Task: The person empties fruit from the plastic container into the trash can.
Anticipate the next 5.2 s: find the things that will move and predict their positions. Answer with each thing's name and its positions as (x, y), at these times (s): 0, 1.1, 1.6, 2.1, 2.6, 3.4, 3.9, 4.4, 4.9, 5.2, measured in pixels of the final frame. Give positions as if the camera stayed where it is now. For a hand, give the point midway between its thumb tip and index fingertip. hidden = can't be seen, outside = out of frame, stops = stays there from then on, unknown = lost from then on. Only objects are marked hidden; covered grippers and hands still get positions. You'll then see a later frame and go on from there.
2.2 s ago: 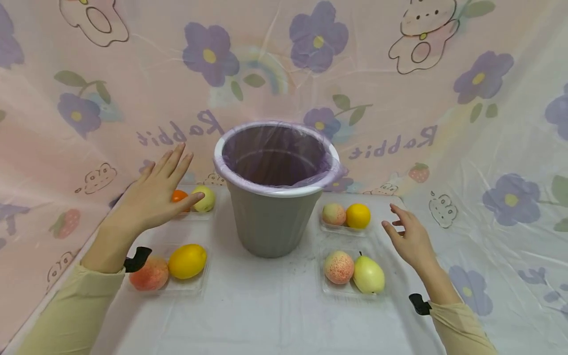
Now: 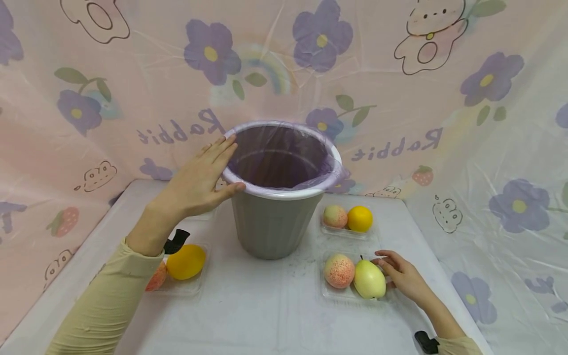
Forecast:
clear plastic container: (354, 282) (357, 284) (354, 280) (360, 257) (374, 223) (403, 182) (394, 157) (348, 136) (309, 131) (296, 135)
speckled pink peach: (339, 271) (339, 277) (335, 271) (343, 246) (354, 212) (377, 172) (368, 146) (326, 129) (288, 127) (278, 134)
yellow-green pear: (370, 280) (370, 286) (367, 282) (374, 263) (386, 232) (416, 193) (409, 165) (366, 144) (325, 138) (312, 142)
right hand: (381, 258) (385, 260) (384, 258) (397, 239) (416, 210) (450, 166) (443, 136) (399, 110) (355, 104) (339, 106)

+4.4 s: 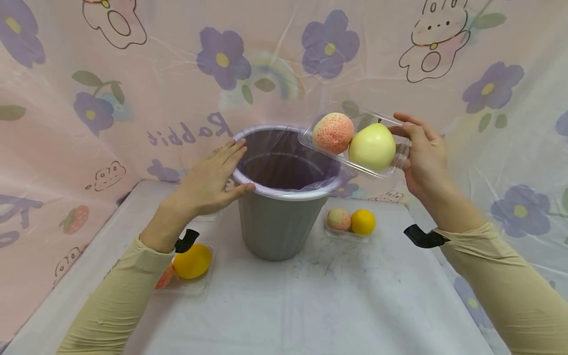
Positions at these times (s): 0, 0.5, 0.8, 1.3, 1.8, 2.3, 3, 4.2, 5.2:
clear plastic container: (355, 140) (317, 135) (304, 139) (300, 148) (294, 154) (292, 153) (305, 138) (379, 163) (376, 252)
speckled pink peach: (334, 133) (297, 130) (286, 137) (284, 149) (280, 156) hidden hidden hidden hidden
yellow-green pear: (373, 148) (332, 141) (319, 145) (312, 155) (306, 162) hidden hidden hidden hidden
right hand: (404, 116) (362, 109) (346, 111) (331, 117) (316, 126) (313, 126) (337, 111) (437, 142) (411, 233)

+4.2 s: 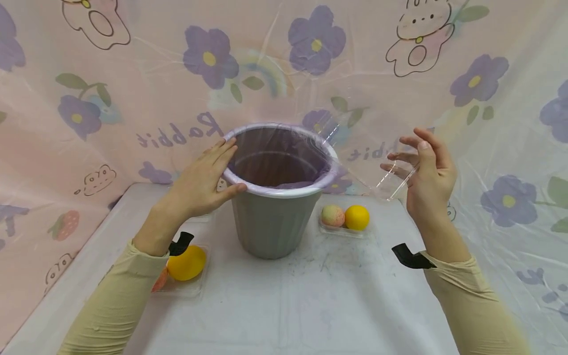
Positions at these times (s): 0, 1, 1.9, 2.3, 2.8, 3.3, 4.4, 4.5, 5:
clear plastic container: (367, 158) (368, 247) (351, 269) (346, 276) stops
right hand: (423, 136) (402, 228) (377, 246) (373, 248) (371, 250) (383, 237) (373, 204) (371, 204) (369, 207)

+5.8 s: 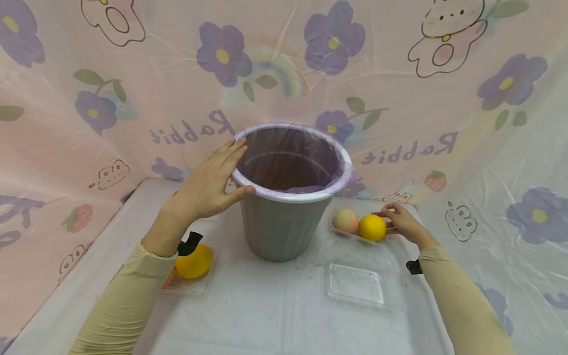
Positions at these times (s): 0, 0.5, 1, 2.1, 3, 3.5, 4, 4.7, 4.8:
clear plastic container: (359, 229) (360, 227) (369, 215) (394, 182) (397, 148) (361, 136) (326, 136) (299, 149) (298, 151)
pale pink peach: (345, 221) (346, 220) (354, 209) (372, 173) (372, 137) (339, 128) (305, 131) (282, 148) (281, 150)
yellow lemon: (372, 228) (373, 228) (381, 219) (407, 187) (413, 152) (378, 141) (341, 142) (311, 158) (309, 160)
right hand: (386, 211) (386, 208) (398, 201) (433, 167) (444, 126) (410, 111) (373, 105) (332, 115) (326, 118)

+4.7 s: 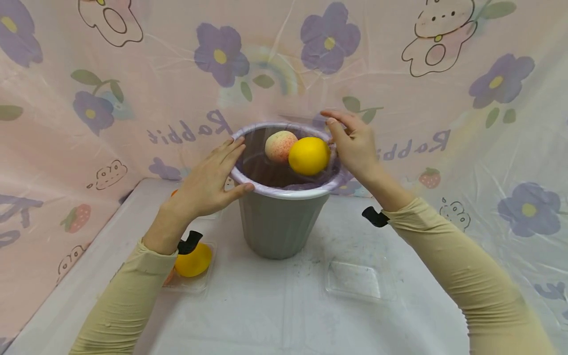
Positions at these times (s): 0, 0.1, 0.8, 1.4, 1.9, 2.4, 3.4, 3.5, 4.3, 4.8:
clear plastic container: (297, 148) (296, 150) (296, 148) (305, 137) (327, 126) (372, 135) (390, 187) (388, 192) (366, 219) (360, 222)
right hand: (328, 114) (323, 118) (319, 122) (340, 109) (373, 98) (421, 108) (442, 184) (435, 188) (392, 202) (383, 206)

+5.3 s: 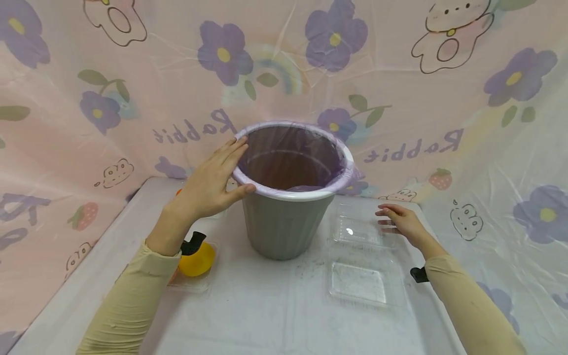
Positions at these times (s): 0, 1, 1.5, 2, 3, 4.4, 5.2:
right hand: (386, 208) (381, 211) (387, 205) (389, 189) (334, 155) unknown

